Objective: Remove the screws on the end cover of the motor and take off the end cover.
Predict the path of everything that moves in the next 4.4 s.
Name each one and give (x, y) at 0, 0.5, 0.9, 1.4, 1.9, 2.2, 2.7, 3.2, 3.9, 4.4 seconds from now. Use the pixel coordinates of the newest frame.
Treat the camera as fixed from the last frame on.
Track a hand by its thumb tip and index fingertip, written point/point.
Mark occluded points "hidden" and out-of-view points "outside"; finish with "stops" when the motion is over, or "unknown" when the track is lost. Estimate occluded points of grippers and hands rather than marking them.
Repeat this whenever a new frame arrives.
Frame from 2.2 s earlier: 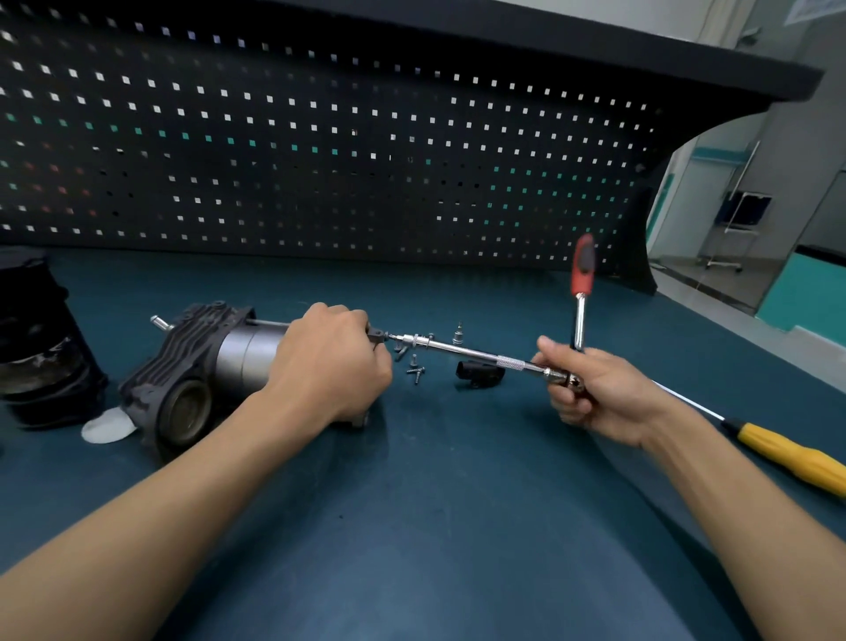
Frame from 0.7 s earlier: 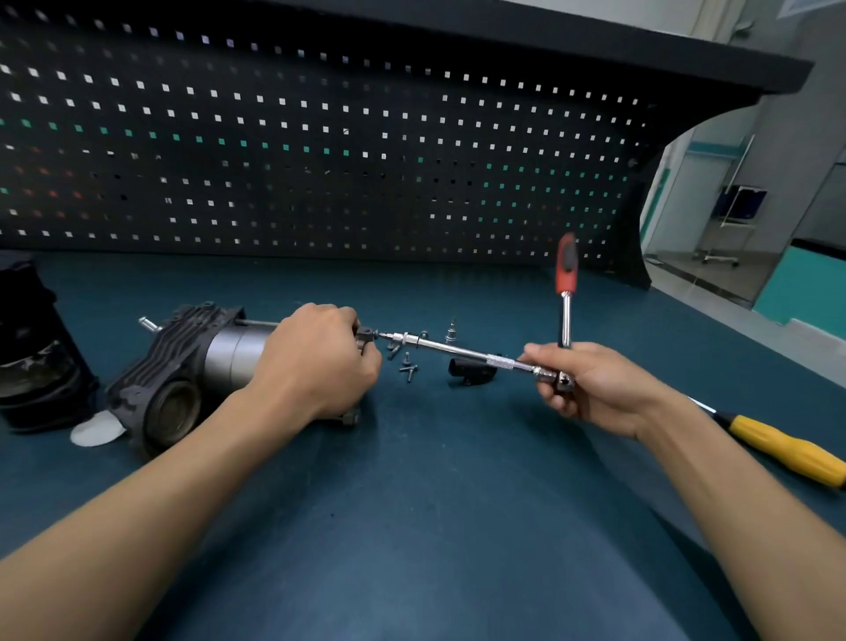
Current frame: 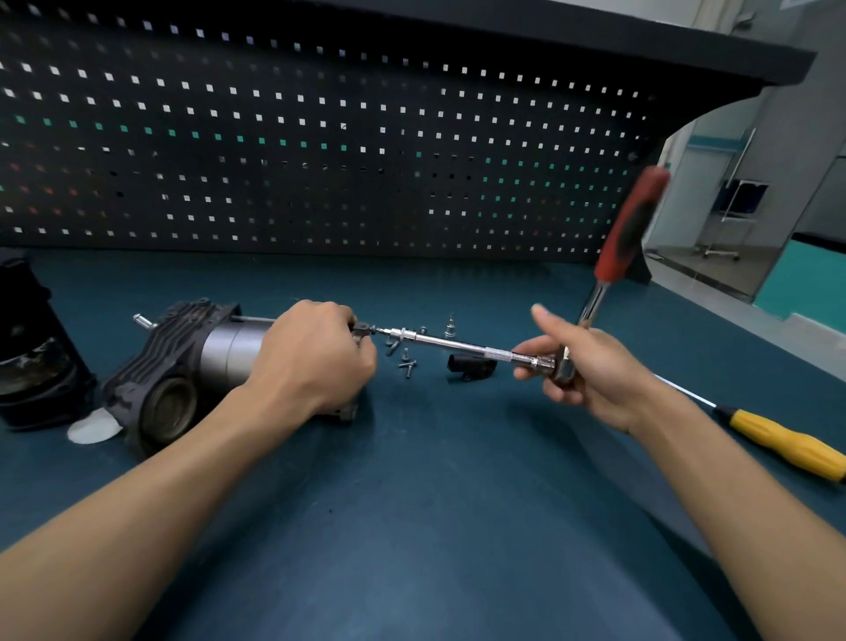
red-handled ratchet wrench with extension bar: (545, 363) (548, 354) (543, 357) (544, 366) (546, 363) (573, 346) (556, 355) (545, 367) (548, 349) (543, 366)
left hand: (362, 329)/(348, 345) (362, 330)/(343, 348) (369, 331)/(356, 323) (360, 332)/(346, 345) (359, 332)/(345, 347) (365, 331)/(353, 331) (363, 333)/(348, 343) stops
right hand: (529, 311)/(511, 358) (534, 322)/(530, 351) (526, 391)/(503, 349) (527, 318)/(515, 343) (526, 334)/(522, 357) (523, 365)/(513, 365) (513, 360)/(512, 347) (526, 329)/(514, 344) (511, 371)/(515, 359) (528, 311)/(512, 352)

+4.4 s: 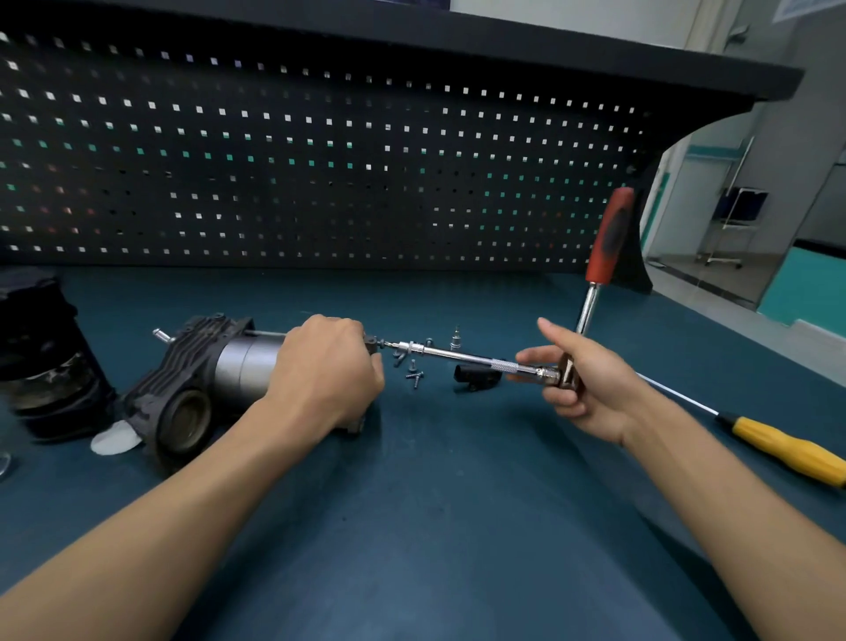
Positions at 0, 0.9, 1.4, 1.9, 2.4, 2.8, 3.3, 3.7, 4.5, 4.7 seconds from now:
red-handled ratchet wrench with extension bar: (547, 375) (558, 371) (549, 374) (581, 358) (569, 354) (550, 376) (551, 365) (553, 371) (562, 360) (563, 359)
left hand: (375, 343)/(353, 355) (374, 348)/(356, 345) (373, 343)/(355, 348) (375, 348)/(360, 347) (372, 343)/(358, 349) (371, 343)/(357, 356) (369, 344)/(353, 359) (373, 343)/(358, 340) (375, 344)/(367, 317) (372, 345)/(347, 315)
right hand: (532, 322)/(517, 362) (523, 391)/(519, 382) (542, 320)/(526, 362) (524, 382)/(520, 379) (533, 364)/(530, 361) (545, 309)/(518, 368) (542, 332)/(545, 363) (533, 394)/(525, 383) (556, 343)/(544, 337) (558, 342)/(545, 335)

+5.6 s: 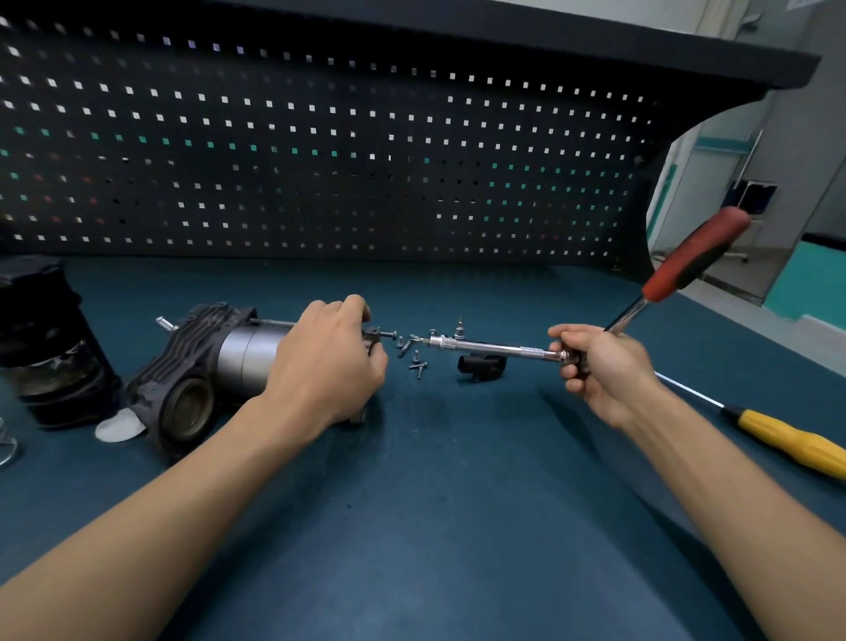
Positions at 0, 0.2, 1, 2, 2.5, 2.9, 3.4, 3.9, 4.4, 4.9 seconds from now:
red-handled ratchet wrench with extension bar: (562, 355) (560, 366) (531, 398) (532, 400) (536, 404) (532, 400) (535, 399) (526, 408) (538, 373) (508, 387)
silver motor with black housing: (243, 361) (245, 360) (234, 350) (233, 349) (233, 344) (240, 353) (241, 355) (239, 355) (236, 349) (238, 345)
left hand: (380, 337)/(364, 315) (385, 338)/(373, 310) (364, 417)/(396, 321) (366, 411)/(393, 316) (367, 406)/(390, 311) (372, 420)/(386, 313) (372, 418)/(383, 332) (374, 416)/(388, 345) (371, 401)/(380, 337) (367, 399)/(377, 340)
right hand: (563, 341)/(547, 336) (559, 350)/(543, 350) (520, 360)/(525, 383) (524, 364)/(527, 387) (521, 375)/(529, 389) (520, 372)/(531, 385) (516, 372)/(532, 395) (503, 352)/(536, 393) (490, 379)/(512, 384) (502, 317)/(506, 380)

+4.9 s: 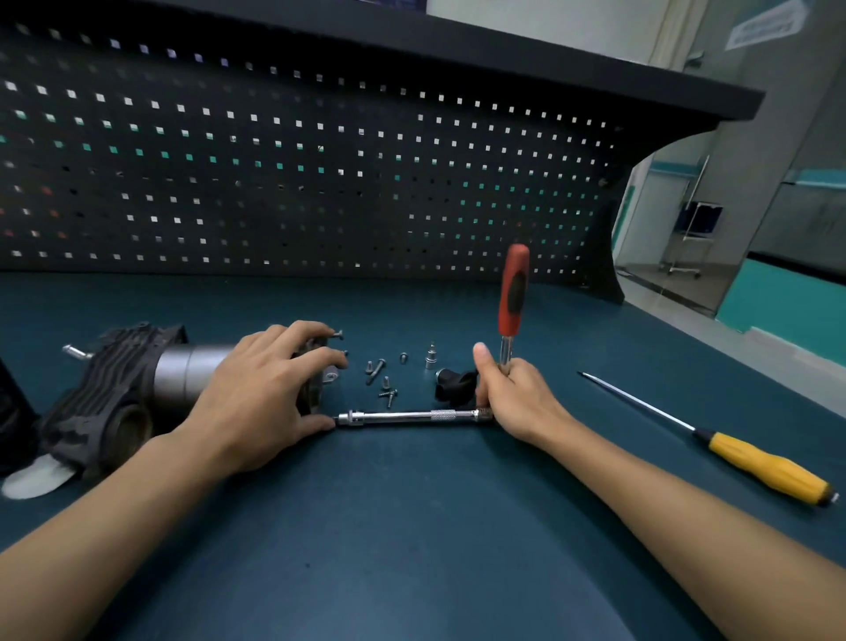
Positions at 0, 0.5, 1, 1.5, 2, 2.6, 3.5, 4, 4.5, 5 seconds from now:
red-handled ratchet wrench with extension bar: (482, 415) (486, 415) (489, 431) (481, 413) (494, 412) (493, 416) (494, 413) (496, 420) (489, 415) (495, 423)
left hand: (332, 433)/(343, 368) (333, 438)/(343, 384) (332, 440)/(345, 386) (310, 432)/(353, 326) (430, 442)/(426, 398) (426, 431)/(410, 429) (435, 415)/(432, 418) (422, 426)/(431, 420) (417, 410)/(421, 415) (413, 430)/(424, 426)
right hand: (476, 342)/(480, 407) (473, 356)/(477, 389) (481, 391)/(495, 424) (469, 395)/(478, 420) (471, 386)/(489, 406) (468, 430)/(464, 418) (461, 373)/(482, 407) (464, 442)/(454, 414) (470, 367)/(465, 411) (469, 379)/(476, 418)

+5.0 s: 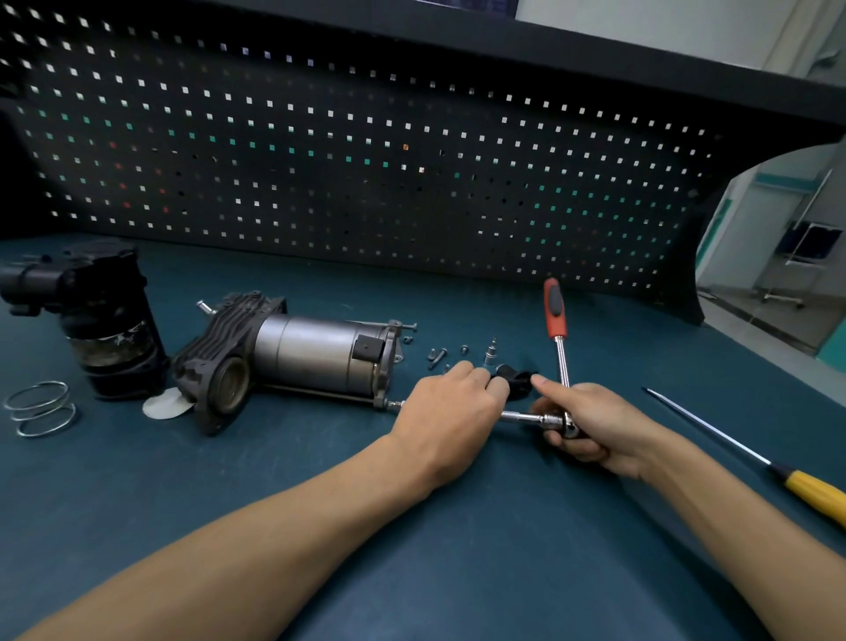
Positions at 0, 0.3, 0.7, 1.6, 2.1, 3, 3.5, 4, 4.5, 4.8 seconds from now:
red-handled ratchet wrench with extension bar: (550, 422) (572, 410) (552, 408) (552, 422) (559, 407) (552, 421) (557, 416) (553, 418) (551, 431) (557, 411)
left hand: (470, 416)/(482, 413) (505, 415)/(495, 405) (475, 404)/(482, 404) (490, 409)/(484, 400) (503, 414)/(491, 411) (504, 416)/(484, 411) (513, 421)/(492, 416) (506, 413)/(486, 411) (506, 423)/(487, 417) (504, 414)/(486, 413)
right hand: (529, 376)/(530, 415) (519, 415)/(519, 417) (516, 418)/(513, 401) (523, 383)/(539, 414) (516, 412)/(517, 401) (528, 385)/(547, 418) (524, 432)/(513, 407) (531, 374)/(528, 412) (526, 393)/(524, 420) (523, 413)/(510, 409)

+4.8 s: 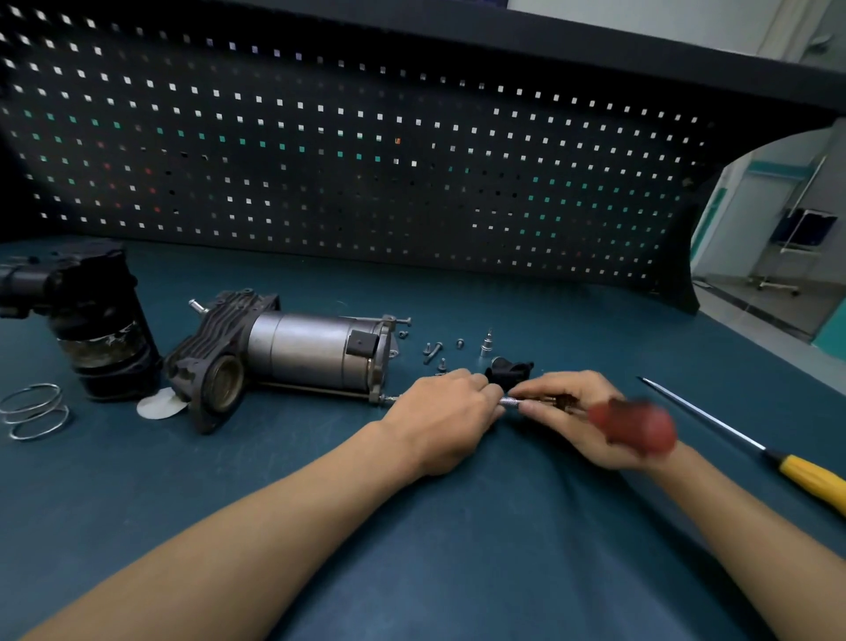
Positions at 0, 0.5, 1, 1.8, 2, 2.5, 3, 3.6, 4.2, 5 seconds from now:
red-handled ratchet wrench with extension bar: (553, 402) (549, 412) (553, 412) (547, 412) (545, 413) (549, 414) (547, 407) (548, 410) (549, 415) (552, 419)
left hand: (499, 406)/(482, 405) (496, 406)/(480, 401) (502, 411)/(486, 409) (492, 403)/(476, 406) (493, 404)/(479, 401) (499, 408)/(484, 403) (500, 407)/(483, 405) (497, 407)/(483, 405) (499, 401)/(481, 407) (490, 403)/(497, 397)
right hand: (519, 405)/(506, 401) (534, 369)/(527, 410) (516, 425)/(509, 416) (527, 369)/(522, 403) (520, 375)/(516, 404) (525, 369)/(522, 399) (526, 363)/(525, 392) (531, 360)/(526, 393) (534, 351)/(520, 393) (534, 354)/(521, 389)

